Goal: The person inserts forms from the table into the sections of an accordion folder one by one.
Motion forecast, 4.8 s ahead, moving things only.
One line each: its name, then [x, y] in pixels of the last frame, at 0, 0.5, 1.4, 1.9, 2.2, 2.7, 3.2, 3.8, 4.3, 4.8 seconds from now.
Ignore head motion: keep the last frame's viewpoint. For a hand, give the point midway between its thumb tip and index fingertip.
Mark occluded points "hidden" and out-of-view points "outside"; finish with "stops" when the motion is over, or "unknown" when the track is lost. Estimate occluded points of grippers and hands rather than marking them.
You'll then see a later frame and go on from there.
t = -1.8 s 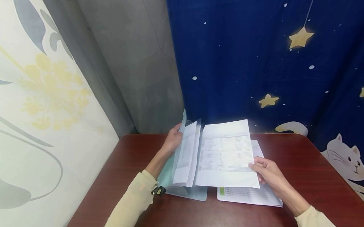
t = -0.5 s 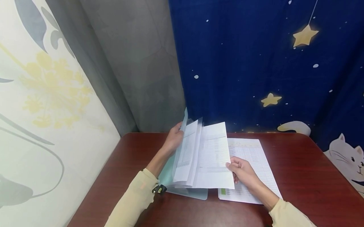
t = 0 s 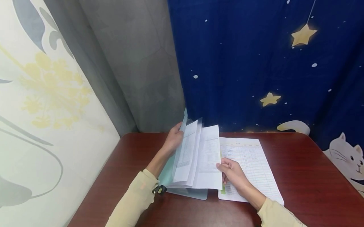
white form with gray table: [206, 158] [203, 158] [199, 158] [197, 158] [197, 158] hidden hidden hidden hidden hidden
right hand: [213, 164] [204, 167] [194, 167] [192, 167] [192, 167] [199, 167] [217, 177] [238, 176] [255, 177] [262, 177]

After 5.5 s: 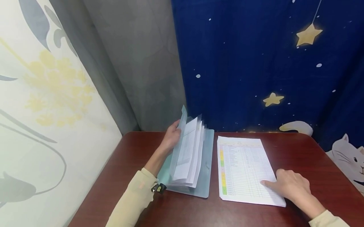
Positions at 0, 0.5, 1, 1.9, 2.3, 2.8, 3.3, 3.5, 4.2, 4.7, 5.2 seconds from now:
form with yellow-green striped margin: [248, 170] [250, 171] [250, 170] [248, 162] [245, 158] [237, 158] [230, 157] [228, 156] [218, 153] [215, 157] [210, 157]
right hand: [268, 185] [269, 185] [272, 181] [271, 175] [269, 175] [260, 173] [251, 170] [248, 169] [236, 168] [232, 172] [223, 170]

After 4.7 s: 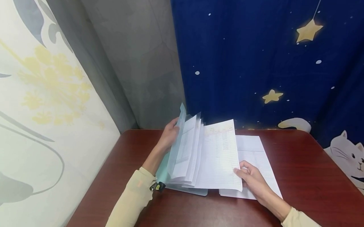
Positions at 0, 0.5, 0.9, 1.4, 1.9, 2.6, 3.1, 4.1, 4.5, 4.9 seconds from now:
form with yellow-green striped margin: [214, 155] [210, 155] [207, 157] [206, 157] [204, 158] [202, 159] [201, 159] hidden hidden hidden
right hand: [231, 170] [222, 168] [214, 170] [210, 167] [205, 167] [195, 170] [193, 169] [199, 169] [209, 171] [225, 173]

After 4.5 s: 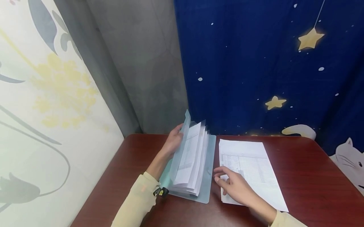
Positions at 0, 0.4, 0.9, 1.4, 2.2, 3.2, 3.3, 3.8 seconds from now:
white form with gray table: [250, 173] [250, 173] [250, 173] [250, 173] [251, 174] [248, 165] [248, 162] [244, 149]
right hand: [211, 176] [227, 178] [249, 174] [267, 171] [268, 175] [270, 168] [270, 166] [265, 157]

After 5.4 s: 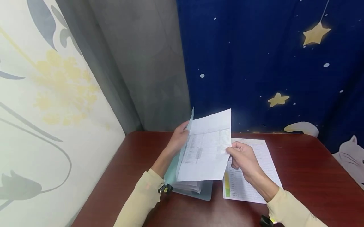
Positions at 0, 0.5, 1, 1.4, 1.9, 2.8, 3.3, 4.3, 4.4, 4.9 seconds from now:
light blue accordion folder: [180, 163] [180, 163] [182, 164] [183, 163] [186, 164] [187, 164] [188, 164] stops
white form with gray table: [206, 147] [202, 148] [201, 149] [199, 151] [196, 151] [198, 152] [198, 152] [198, 154] [198, 155] [200, 156]
left hand: [186, 124] [187, 125] [188, 125] [191, 126] [191, 126] [192, 126] [194, 126] stops
right hand: [224, 152] [216, 151] [212, 152] [206, 154] [200, 152] [200, 155] [201, 154] [202, 156] [202, 156] [204, 153]

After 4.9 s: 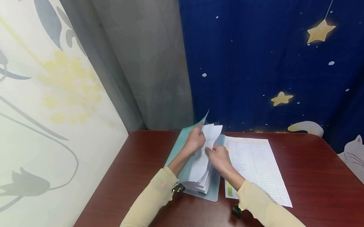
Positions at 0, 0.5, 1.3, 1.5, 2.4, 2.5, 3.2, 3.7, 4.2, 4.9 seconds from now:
left hand: [199, 127] [199, 127] [200, 128] [200, 127] [196, 126] [196, 125] [192, 125] stops
right hand: [206, 153] [207, 150] [204, 152] [204, 151] [212, 156] [215, 158] [240, 175] [259, 178] [273, 170] [274, 168]

